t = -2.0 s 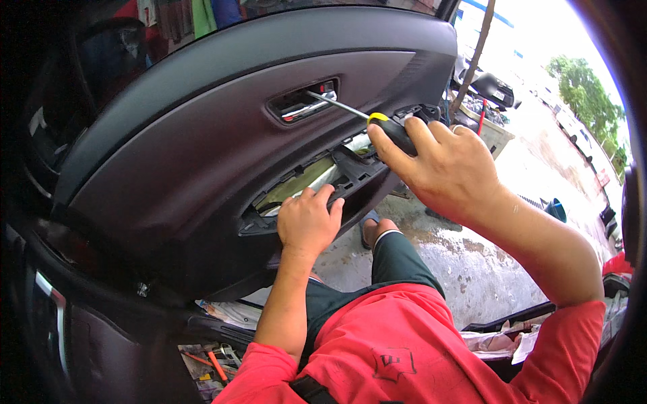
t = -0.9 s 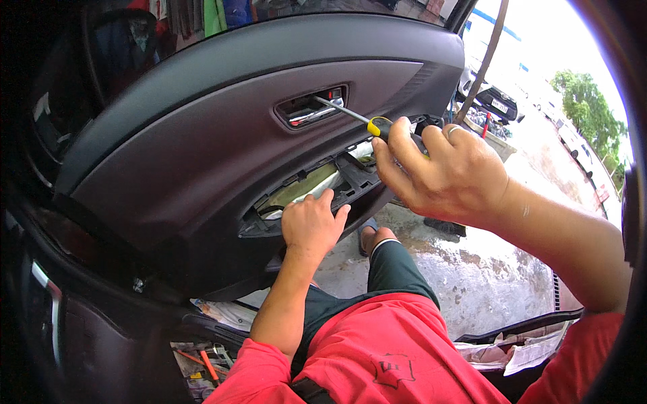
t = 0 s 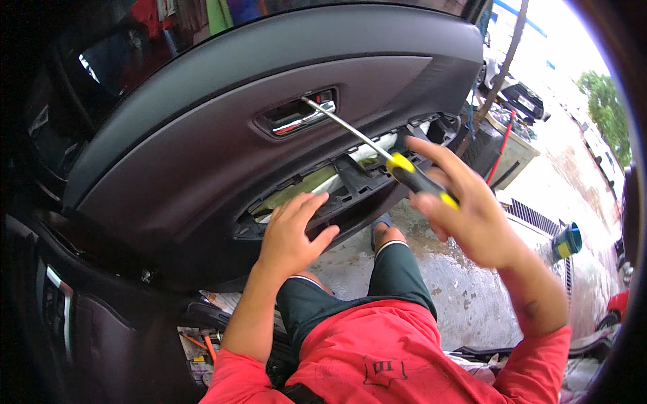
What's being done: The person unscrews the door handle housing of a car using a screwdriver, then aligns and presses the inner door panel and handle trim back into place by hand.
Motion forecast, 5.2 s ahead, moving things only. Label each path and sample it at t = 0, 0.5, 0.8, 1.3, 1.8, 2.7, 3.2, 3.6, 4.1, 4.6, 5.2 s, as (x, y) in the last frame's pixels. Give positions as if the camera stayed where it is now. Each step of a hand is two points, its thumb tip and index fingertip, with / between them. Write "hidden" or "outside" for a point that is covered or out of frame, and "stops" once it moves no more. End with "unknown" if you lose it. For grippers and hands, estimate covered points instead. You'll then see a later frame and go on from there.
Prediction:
yellow and black screwdriver: (398, 164) (394, 294) (363, 288) (260, 350) (263, 352) (280, 389) (280, 389) hidden hidden hidden hidden
small black plastic trim cover: hidden hidden hidden (270, 370) (268, 355) (260, 299) (250, 193) (257, 124) (292, 113) stops
chrome door handle lever: (302, 121) (302, 121) (302, 121) (302, 121) (302, 121) (302, 121) (306, 120) (318, 132) stops
left hand: (337, 231)/(325, 198) (268, 241)/(267, 221) (219, 337)/(213, 325) outside (282, 379)/(282, 374) (271, 310)/(259, 296) (252, 197)/(235, 183) (254, 132)/(245, 133) (280, 133)/(273, 134) (279, 114)/(255, 130) (275, 113)/(267, 57)
right hand: (418, 203)/(415, 150) (397, 299)/(404, 289) (374, 293)/(375, 284) (283, 345)/(270, 345) (296, 357)/(272, 349) (278, 309)/(260, 288) (304, 156)/(302, 111) (317, 163)/(314, 131) (323, 174)/(313, 128) stops

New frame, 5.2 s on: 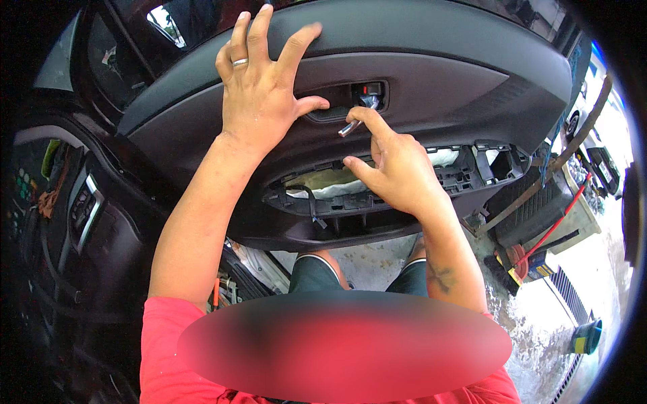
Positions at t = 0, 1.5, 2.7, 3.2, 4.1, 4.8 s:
chrome door handle lever: (354, 123) (356, 124) (354, 122) (353, 122) (354, 125) (350, 108)
left hand: (322, 95)/(316, 40) (338, 97)/(351, 90) (353, 154)/(347, 108) (362, 148)/(349, 104) (358, 145)/(351, 95) (277, 267)/(278, 249)
right hand: (352, 164)/(353, 119) (356, 163)/(358, 117) (360, 156)/(354, 110) (367, 153)/(355, 108) (361, 155)/(356, 118) (381, 200)/(380, 174)

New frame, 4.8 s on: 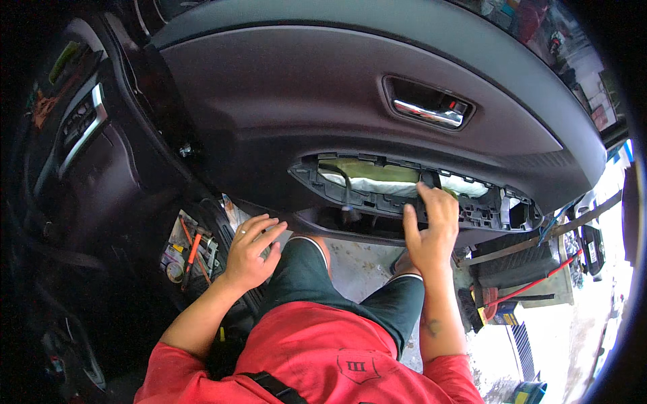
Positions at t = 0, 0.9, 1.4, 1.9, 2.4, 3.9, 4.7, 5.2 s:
long dark armrest panel with window switch: hidden hidden (182, 319) (193, 278) (242, 282) (432, 277) (437, 237) (446, 193)
left hand: (277, 245)/(285, 226) (179, 311)/(173, 308) (160, 291)/(160, 292) (144, 252)/(144, 270) (191, 261)/(213, 266) (361, 293)/(381, 284) (304, 224)/(290, 199) (292, 155)/(305, 169)
right hand: (409, 209)/(418, 185) (417, 210)/(424, 189) (416, 212)/(424, 192) (414, 210)/(421, 189) (330, 322)/(332, 268) (500, 312)/(505, 264) (518, 274)/(502, 235) (511, 256)/(504, 221)

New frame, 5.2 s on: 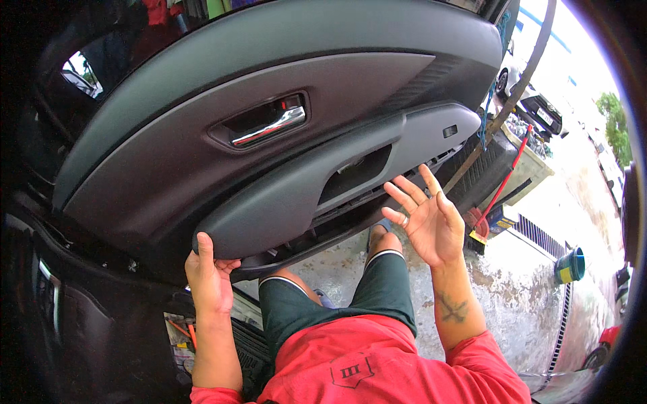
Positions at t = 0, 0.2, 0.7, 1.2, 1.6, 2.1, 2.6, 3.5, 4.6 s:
long dark armrest panel with window switch: (339, 180) (339, 181) (443, 249) (430, 186) (351, 192) (354, 195) (430, 155) (353, 174) (370, 202)
black wiring connector: (268, 250) (268, 250) (268, 250) (253, 221) (257, 210) (257, 219) (234, 226) (272, 208) hidden
left hand: (196, 232)/(218, 232) (198, 235)/(219, 235) (307, 316)/(314, 299) (256, 230)/(253, 211) (263, 225)/(258, 201) (260, 230)/(257, 201) (242, 237)/(236, 212) (274, 219)/(274, 204) (282, 213)/(279, 216)
right hand: (444, 193)/(421, 163) (437, 192)/(413, 166) (512, 213)/(473, 201) (394, 273)/(389, 182) (355, 273)/(319, 202) (365, 266)/(311, 220) (413, 271)/(389, 202) (423, 241)/(392, 195) (431, 221)/(407, 227)

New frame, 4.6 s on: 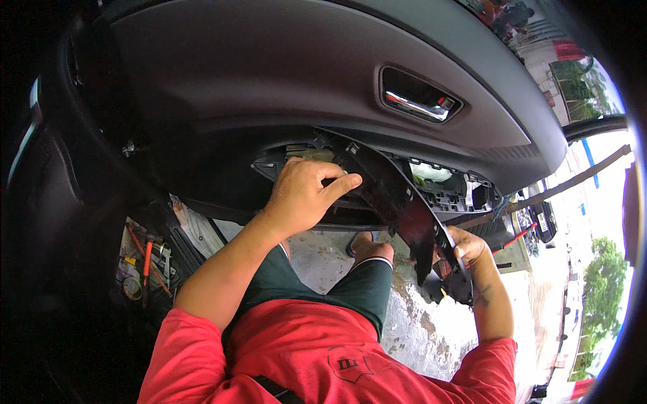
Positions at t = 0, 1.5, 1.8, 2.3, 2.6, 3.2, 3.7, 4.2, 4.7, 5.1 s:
long dark armrest panel with window switch: (409, 212) (411, 205) (404, 210) (413, 184) (421, 176) (414, 184) (408, 191) (399, 181) (409, 179) (432, 188)
left hand: (356, 181)/(342, 182) (338, 212)/(344, 176) (342, 229)/(339, 185) (240, 192)/(245, 182) (244, 187)/(245, 174) (323, 216)/(334, 167) (286, 207)/(296, 189) (290, 213)/(280, 155) (337, 209)/(339, 160) (303, 219)/(305, 169)
right hand: (456, 255)/(425, 249) (460, 259)/(439, 240) (456, 261)/(433, 226) (459, 233)/(454, 176) (460, 219)/(456, 161) (431, 219)/(436, 178) (455, 222)/(458, 198) (438, 212)/(443, 179) (429, 216)/(450, 176) (487, 191)/(504, 193)

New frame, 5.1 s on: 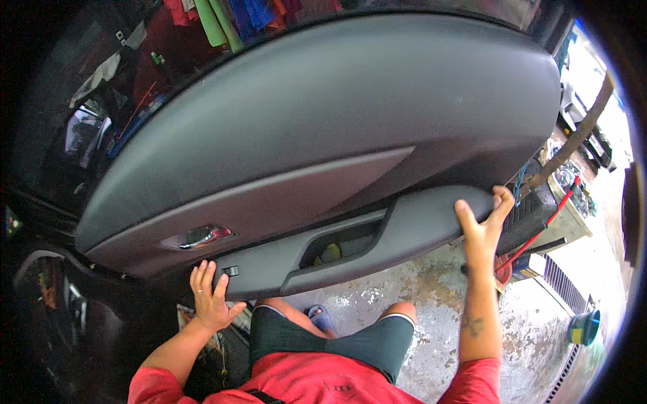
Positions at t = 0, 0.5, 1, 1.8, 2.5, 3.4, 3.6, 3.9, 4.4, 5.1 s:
long dark armrest panel with window switch: (349, 247) (347, 247) (358, 248) (341, 251) (335, 254) (338, 249) stops
left hand: (245, 305)/(226, 274) (297, 308)/(290, 274) (358, 242)/(341, 254) (266, 295)/(254, 264) (333, 289)/(329, 259) (337, 283)/(326, 257) (337, 283)/(326, 257) (337, 286)/(325, 253) (326, 290)/(333, 254) (347, 284)/(330, 255)
right hand: (461, 201)/(497, 185) (454, 220)/(476, 211) (454, 221)/(481, 212) (454, 212)/(486, 205) (403, 264)/(382, 236) (413, 258)/(386, 227) (420, 257)/(392, 228) (421, 254)/(390, 228) (440, 249)/(398, 236) (422, 271)/(392, 231)

